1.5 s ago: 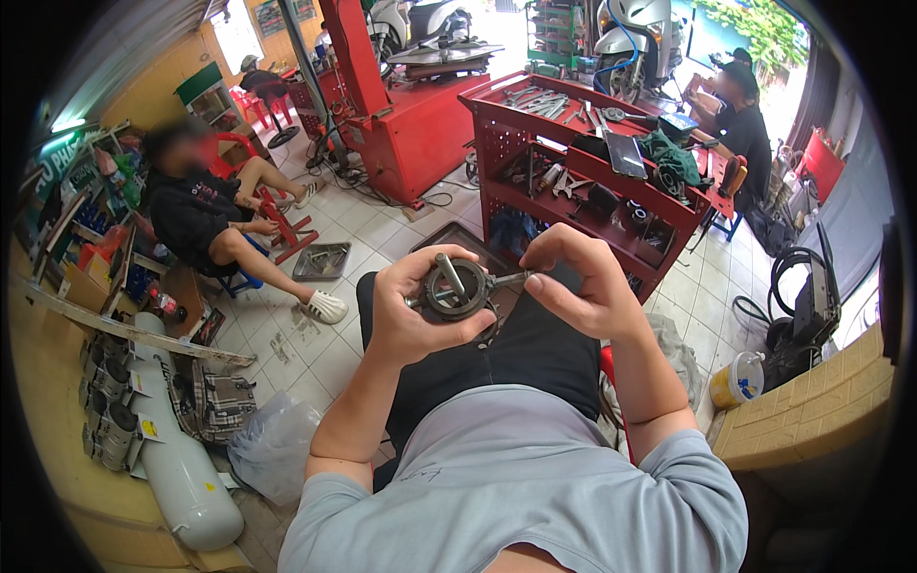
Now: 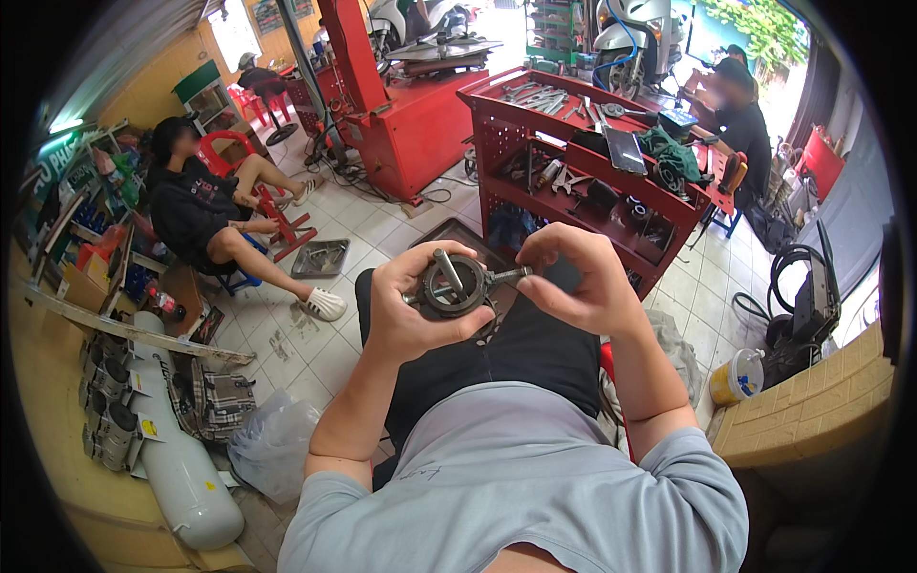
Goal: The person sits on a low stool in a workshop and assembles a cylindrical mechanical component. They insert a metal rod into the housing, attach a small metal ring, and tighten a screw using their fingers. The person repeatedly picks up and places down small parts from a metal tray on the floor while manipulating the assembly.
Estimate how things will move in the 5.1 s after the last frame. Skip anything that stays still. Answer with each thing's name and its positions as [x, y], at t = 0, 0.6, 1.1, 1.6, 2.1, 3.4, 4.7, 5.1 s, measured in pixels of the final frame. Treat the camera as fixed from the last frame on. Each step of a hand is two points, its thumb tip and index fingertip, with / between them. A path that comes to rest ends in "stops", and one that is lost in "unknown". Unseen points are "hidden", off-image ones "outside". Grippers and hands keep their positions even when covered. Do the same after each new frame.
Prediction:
right hand: [522, 287]/[526, 256] [524, 287]/[527, 263] [524, 286]/[528, 267] [527, 280]/[532, 264] [530, 285]/[534, 265] [526, 272]/[534, 270] [524, 269]/[534, 272] [523, 289]/[526, 259]

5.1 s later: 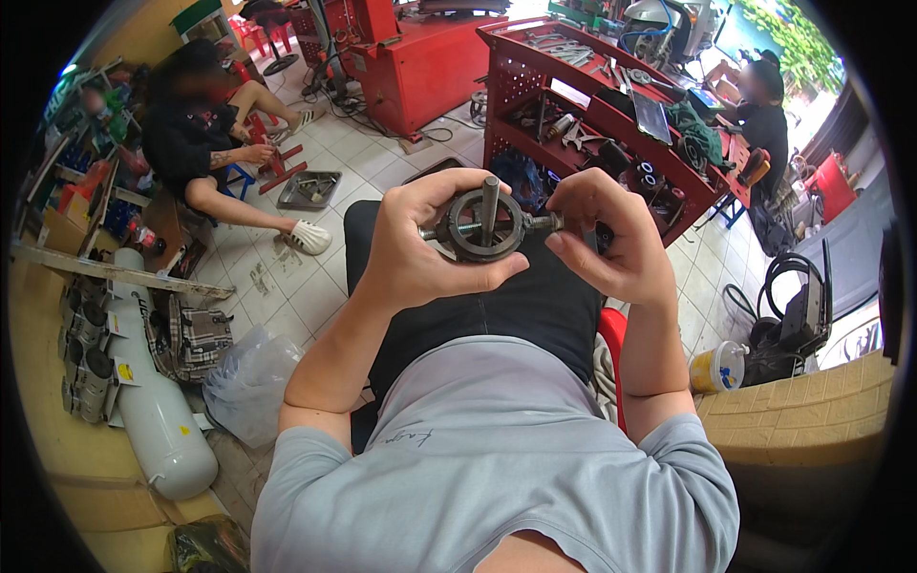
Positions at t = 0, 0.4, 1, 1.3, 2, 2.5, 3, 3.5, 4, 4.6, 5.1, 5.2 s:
cylindrical metal housing with threaded rod: [484, 226] [483, 226] [479, 224] [481, 232] [494, 236] [489, 230] [482, 215] [493, 218] [492, 211] [507, 238] [495, 214] [488, 189]
left hand: [516, 267]/[499, 192] [517, 268]/[500, 192] [511, 257]/[496, 190] [511, 257]/[504, 199] [519, 263]/[513, 210] [521, 262]/[509, 203] [512, 248]/[496, 186] [523, 247]/[481, 165] [516, 234]/[473, 162] [529, 252]/[494, 177] [490, 162]/[495, 147] [485, 142]/[495, 139]
right hand: [551, 236]/[555, 202] [550, 241]/[558, 206] [537, 234]/[544, 206] [528, 240]/[548, 221] [532, 224]/[550, 225] [536, 214]/[547, 227] [550, 229]/[543, 169] [508, 242]/[500, 171] [510, 233]/[510, 169] [553, 203]/[556, 178] [531, 149]/[540, 148] [517, 130]/[522, 138]

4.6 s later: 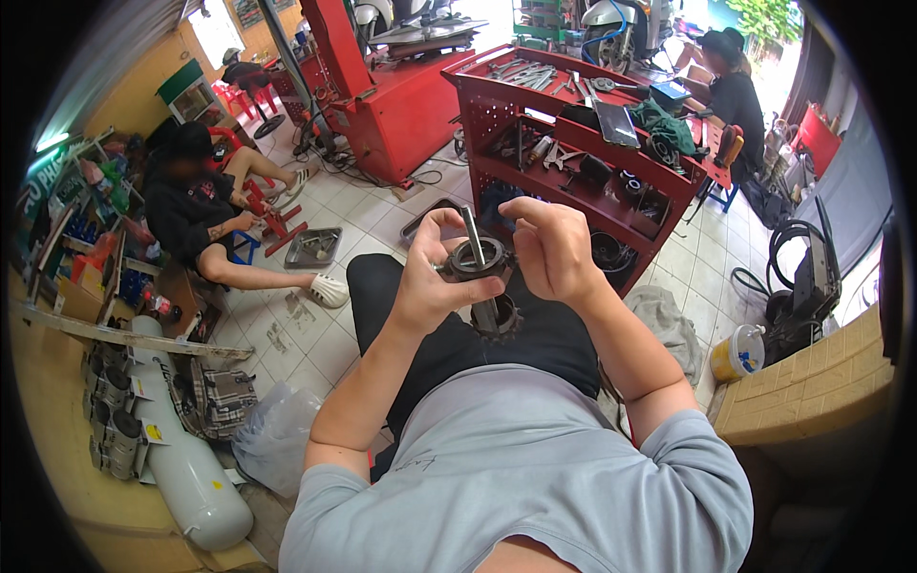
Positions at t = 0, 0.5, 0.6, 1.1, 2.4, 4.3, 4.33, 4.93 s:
cylindrical metal housing with threaded rod: [481, 275] [472, 253] [465, 230] [465, 213] [482, 225] [484, 214] stops
silver hex bolt: hidden hidden hidden [470, 182] [497, 210] [498, 196] stops
left hand: [502, 285]/[463, 221] [456, 207]/[464, 191] [453, 188]/[465, 182] [458, 189]/[462, 186] [453, 285]/[450, 289] [459, 297]/[455, 294] stops
right hand: [517, 236]/[512, 213] [492, 188]/[502, 185] [479, 171]/[488, 177] [473, 166]/[478, 183] [466, 235]/[476, 239] [465, 222]/[476, 227] stops

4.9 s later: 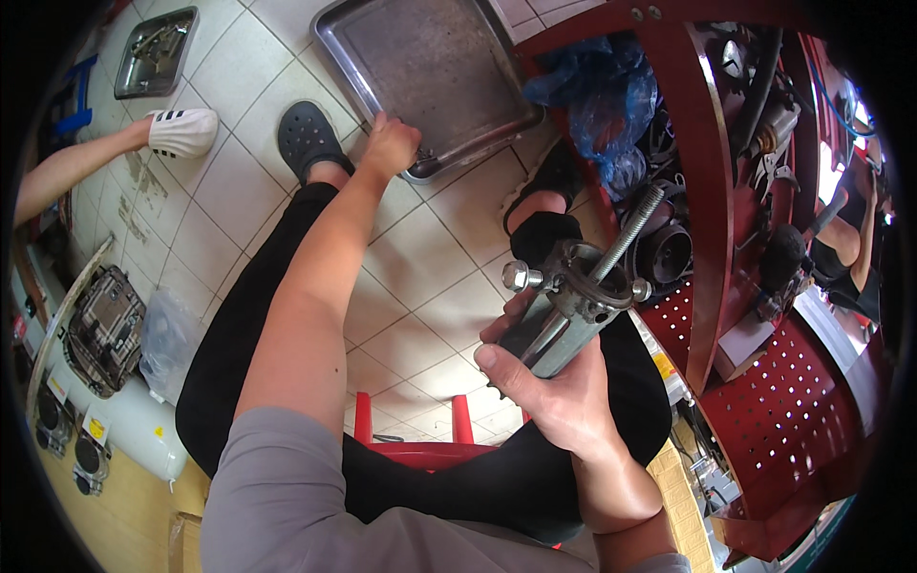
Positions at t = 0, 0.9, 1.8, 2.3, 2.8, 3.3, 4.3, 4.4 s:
cylindrical metal housing with threaded rod: [560, 318] [564, 322] [550, 504] outside [473, 536] [468, 553] [461, 544] [460, 541]
silver hex bolt: [639, 291] [644, 293] [645, 506] outside [526, 549] [519, 570] [508, 561] [505, 558]
small dark bolt: hidden hidden [417, 469] [442, 548] [409, 527] [420, 539] [415, 524] [415, 522]
left hand: [410, 154]/[407, 148] [414, 159]/[407, 153] [398, 464]/[436, 473] [430, 552]/[455, 552] [390, 538]/[412, 521] [406, 544]/[421, 538] [411, 525]/[427, 524] [415, 524]/[425, 519]
right hand: [481, 352]/[505, 318] [484, 357]/[506, 323] [489, 517]/[502, 490] outside [438, 545]/[452, 518] [436, 561]/[454, 540] [428, 547]/[445, 531] [428, 544]/[445, 527]

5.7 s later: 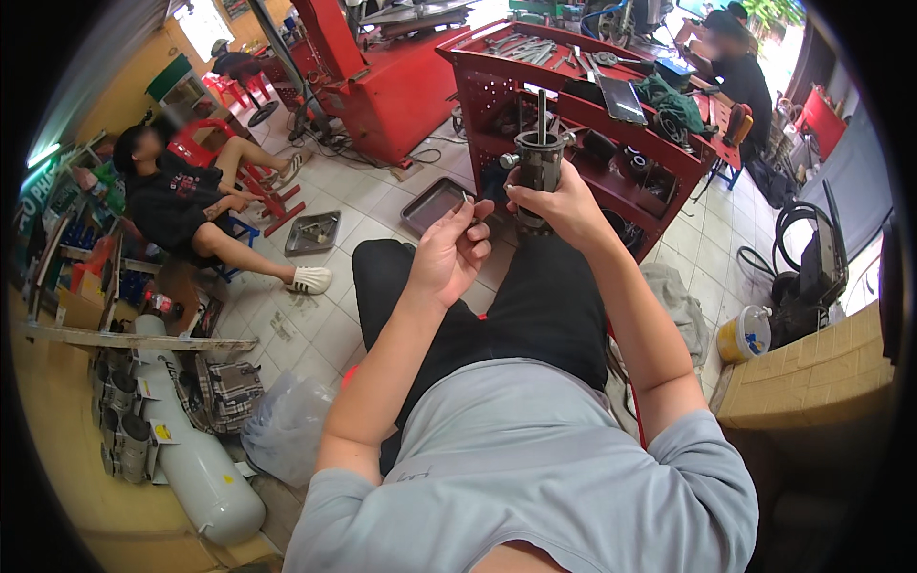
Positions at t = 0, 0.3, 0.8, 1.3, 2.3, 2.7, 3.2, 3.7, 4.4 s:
cylindrical metal housing with threaded rod: [537, 172] [523, 184] [512, 202] [511, 204] [523, 203] [521, 206] [516, 203] [521, 202] [529, 197]
silver hex bolt: [567, 139] [555, 145] [545, 160] [543, 162] [551, 157] [549, 160] [546, 162] [549, 160] hidden
small dark bolt: [470, 202] [468, 218] [465, 223] [465, 226] [463, 222] [466, 222] [472, 229] [467, 234] [470, 226]
left hand: [462, 203]/[472, 200] [455, 215]/[466, 224] [458, 225]/[462, 215] [461, 223]/[461, 215] [447, 218]/[446, 211] [449, 217]/[448, 210] [458, 224]/[457, 215] [480, 251]/[476, 213] [478, 254]/[473, 214]
right hand: [509, 189]/[515, 174] [495, 213]/[500, 184] [486, 233]/[487, 202] [484, 221]/[487, 200] [501, 225]/[492, 199] [497, 227]/[491, 202] [484, 224]/[487, 206] [487, 226]/[490, 204] [494, 218]/[497, 202]

